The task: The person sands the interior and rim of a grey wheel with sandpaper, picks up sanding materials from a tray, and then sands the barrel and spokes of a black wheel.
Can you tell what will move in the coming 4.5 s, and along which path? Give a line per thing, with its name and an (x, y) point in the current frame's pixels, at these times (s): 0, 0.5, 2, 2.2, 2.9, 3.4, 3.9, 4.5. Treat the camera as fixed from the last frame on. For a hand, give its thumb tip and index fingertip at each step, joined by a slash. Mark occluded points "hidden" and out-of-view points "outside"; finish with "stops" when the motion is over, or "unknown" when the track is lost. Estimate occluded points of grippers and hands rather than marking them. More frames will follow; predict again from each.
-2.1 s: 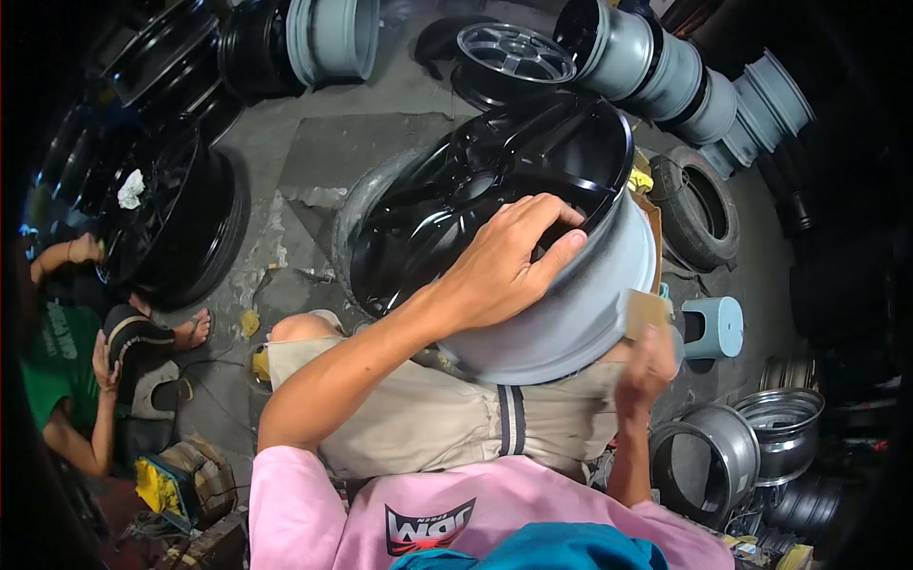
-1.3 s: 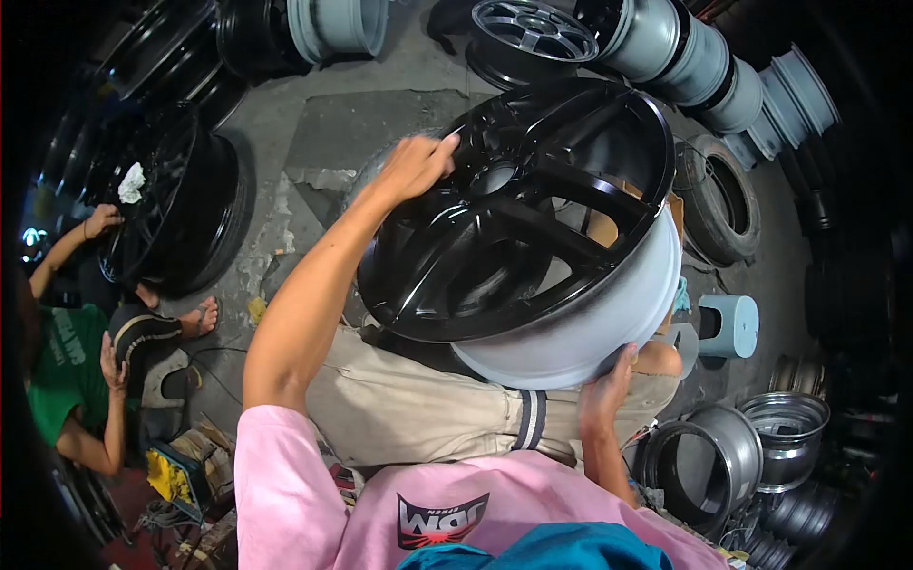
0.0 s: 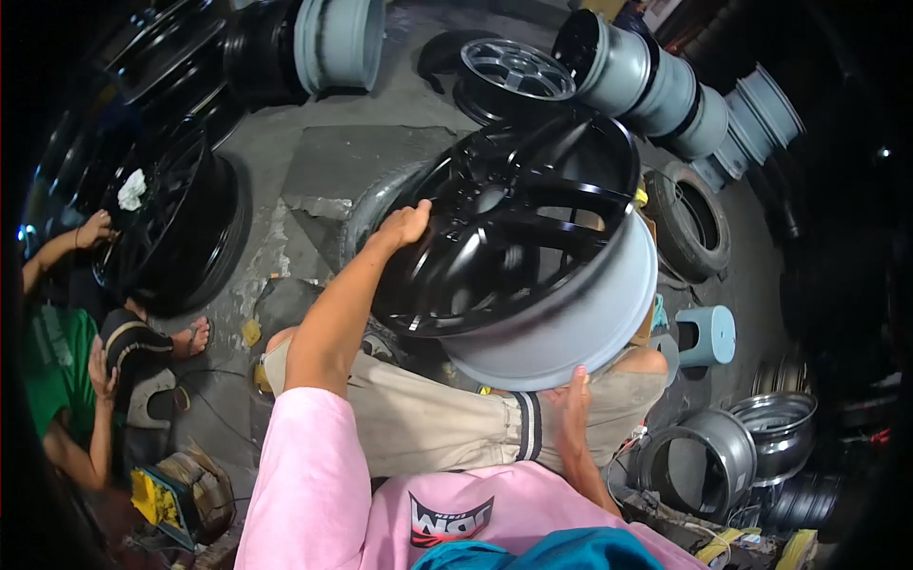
black-faced wheel with grey barrel: (516, 249) (500, 243) (494, 226) (486, 216) (485, 217) (465, 216) (463, 215) (490, 207)
sandpaper pad: hidden hidden (560, 123) (481, 241) (486, 167) (481, 63) (526, 91) (578, 136)
left hand: (423, 200)/(411, 215) (455, 234)/(435, 286) (399, 206)/(390, 246) (384, 209)/(385, 247) (391, 195)/(398, 214) (400, 174)/(382, 206) (410, 170)/(415, 198) (435, 172)/(444, 205)
right hand: (580, 367)/(554, 359) (646, 251)/(626, 251) (561, 125)/(556, 128) (500, 265)/(480, 235) (474, 187)/(467, 154) (493, 81)/(487, 69) (526, 92)/(530, 106) (579, 146)/(585, 152)

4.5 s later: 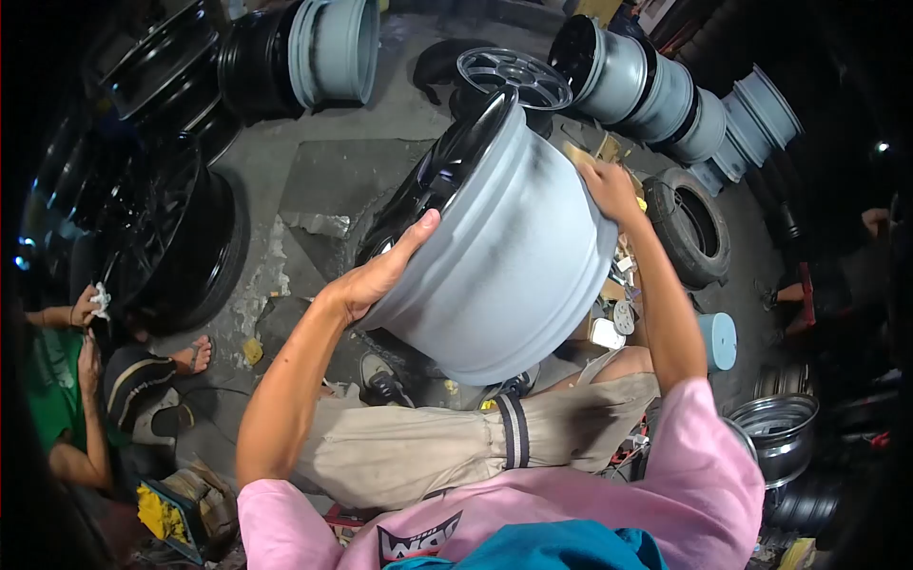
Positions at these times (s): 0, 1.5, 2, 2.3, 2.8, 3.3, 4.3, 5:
black-faced wheel with grey barrel: (489, 242) (511, 244) (523, 252) (535, 274) (505, 277) (497, 267) (497, 257) (486, 259)
sandpaper pad: (578, 155) (624, 215) (633, 232) (597, 373) (608, 355) hidden hidden hidden
left hand: (433, 213)/(443, 237) (548, 304)/(503, 320) (551, 311)/(500, 327) (567, 322)/(505, 337) (561, 329)/(512, 327) (414, 188)/(408, 212) (428, 217)/(415, 233) (426, 240)/(419, 260)
right hand: (579, 167)/(584, 171) (626, 232)/(626, 224) (630, 243)/(630, 244) (597, 384)/(603, 363) (616, 349)/(599, 343) (617, 337)/(595, 324) (554, 377)/(535, 385) (629, 264)/(606, 259)

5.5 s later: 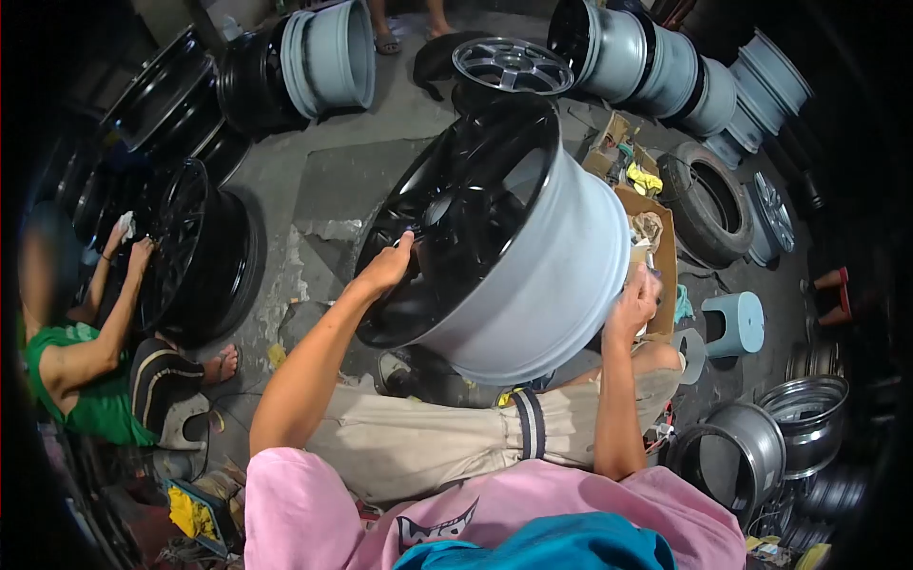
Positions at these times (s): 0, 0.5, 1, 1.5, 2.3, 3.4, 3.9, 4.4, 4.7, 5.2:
black-faced wheel with grey barrel: (496, 242) (486, 233) (480, 231) (480, 235) (491, 240) (468, 241) (461, 242) (467, 241) (453, 245) (475, 230)
sandpaper pad: (636, 262) (578, 168) (487, 195) (557, 140) (566, 146) (550, 144) (482, 126) (389, 226) (487, 76) (361, 322)
left hand: (406, 231)/(404, 259) (393, 234)/(393, 245) (382, 219)/(380, 249) (381, 224)/(378, 259) (383, 223)/(378, 254) (381, 232)/(372, 243) (383, 231)/(366, 254) (387, 228)/(371, 249) (382, 224)/(371, 244) (377, 216)/(365, 237)
right hand: (637, 270)/(632, 265) (588, 194)/(581, 176) (479, 246)/(472, 207) (554, 134)/(561, 150) (564, 141)/(569, 152) (552, 143)/(550, 141) (477, 135)/(482, 124) (406, 265)/(383, 237) (494, 75)/(494, 77) (373, 350)/(356, 324)

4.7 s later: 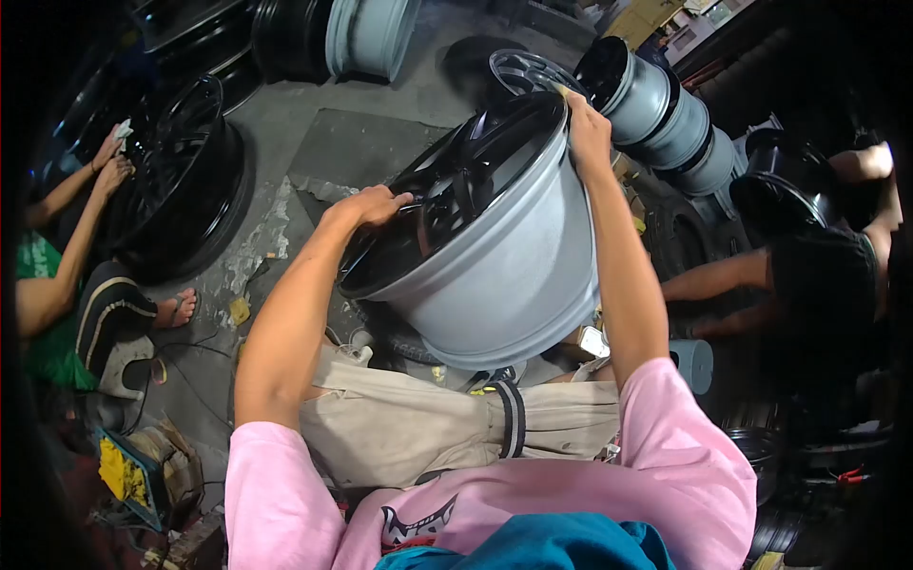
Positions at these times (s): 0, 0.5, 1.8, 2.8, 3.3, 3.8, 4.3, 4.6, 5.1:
black-faced wheel with grey barrel: (475, 235) (493, 227) (501, 237) (507, 245) (505, 244) (500, 237) (494, 232) (480, 234) (485, 222)
sandpaper pad: (564, 93) (404, 285) hidden hidden hidden hidden (617, 307) (603, 188) (526, 255)
left hand: (413, 195)/(389, 212) (403, 187)/(381, 205) (407, 190)/(393, 217) (433, 190)/(418, 198) (441, 191)/(427, 198) (434, 215)/(419, 237) (427, 213)/(416, 238) (407, 210)/(402, 231) (407, 200)/(411, 226)
right hand: (574, 95)/(566, 96) (407, 318)/(403, 286) (540, 352)/(518, 350) (549, 367)/(529, 363) (534, 368)/(506, 368) (631, 278)/(612, 282) (629, 298)/(610, 285) (606, 206)/(602, 194) (523, 264)/(514, 241)

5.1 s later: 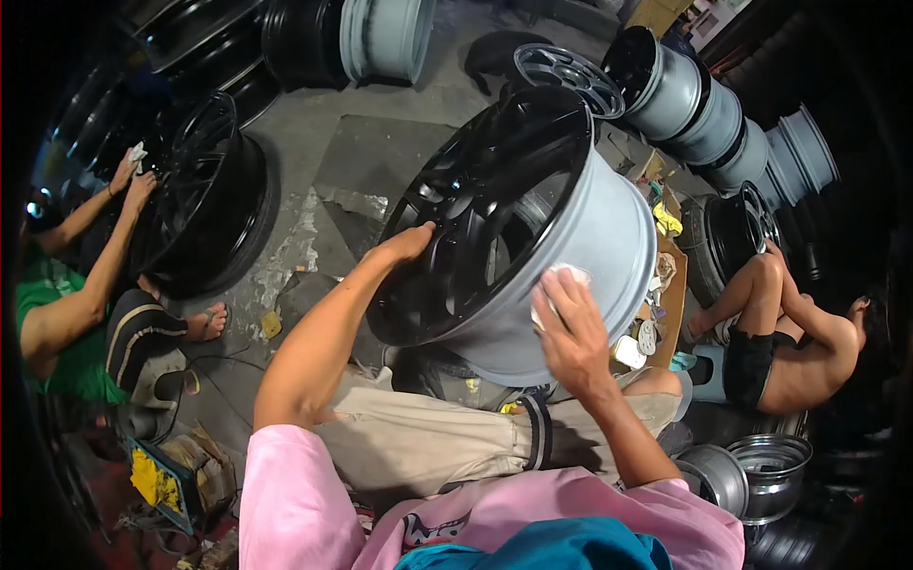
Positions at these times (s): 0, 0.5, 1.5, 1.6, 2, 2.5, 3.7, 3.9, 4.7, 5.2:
sandpaper pad: (559, 289) (591, 139) (628, 240) (632, 197) (611, 163) (631, 321) (592, 366) (641, 343) hidden hidden
left hand: (435, 219)/(440, 243) (427, 219)/(411, 226) (448, 218)/(438, 216) (444, 219)/(433, 217) (439, 225)/(428, 221) (445, 222)/(436, 209) (432, 195)/(415, 208) (420, 195)/(410, 203) (413, 206)/(411, 227) (440, 212)/(420, 235)
right hand: (556, 298)/(548, 275) (596, 147)/(589, 143) (619, 267)/(618, 245) (633, 205)/(626, 197) (608, 160)/(604, 169) (611, 339)/(613, 313) (604, 386)/(593, 363) (641, 369)/(638, 350) (547, 382)/(536, 383) (570, 383)/(550, 376)

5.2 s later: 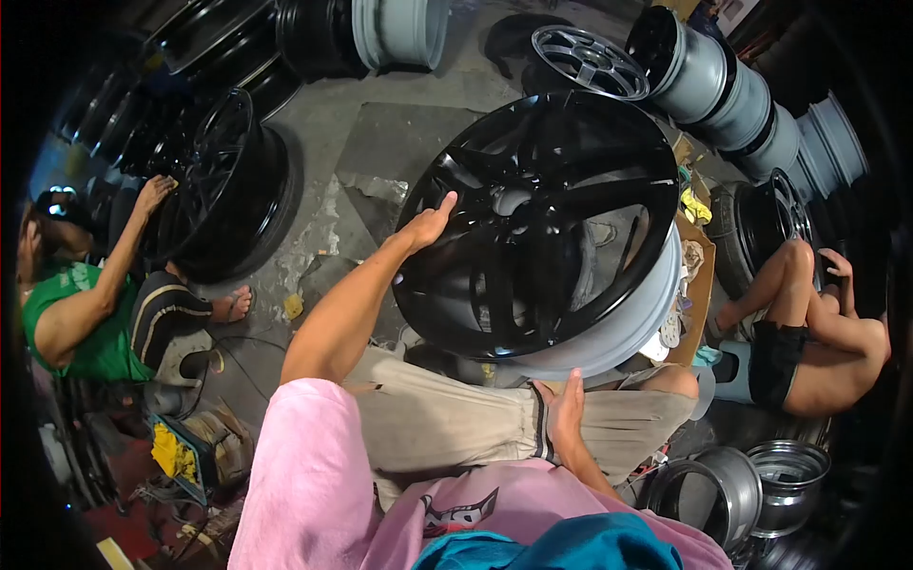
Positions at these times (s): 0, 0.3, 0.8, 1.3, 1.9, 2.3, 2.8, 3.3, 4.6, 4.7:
black-faced wheel with grey barrel: (538, 235) (547, 239) (545, 235) (538, 233) (526, 236) (528, 233) (525, 239) (521, 226) (543, 204) (544, 204)
sandpaper pad: hidden hidden hidden hidden hidden (661, 301) (610, 225) (616, 131) (654, 187) (632, 149)
left hand: (449, 194)/(434, 217) (456, 204)/(441, 241) (445, 201)/(425, 226) (432, 200)/(416, 226) (449, 269)/(447, 277) (442, 267)/(439, 272) (493, 210)/(463, 239) (532, 223)/(525, 239) (540, 253)/(512, 232) (540, 254)/(512, 228)
right hand: (580, 371)/(561, 363) (582, 372)/(569, 361) (570, 371)/(550, 362) (555, 369)/(537, 362) (662, 311)/(641, 305) (654, 300)/(631, 314) (610, 249)/(619, 224) (614, 121)/(614, 131) (654, 199)/(652, 183) (635, 153)/(626, 150)

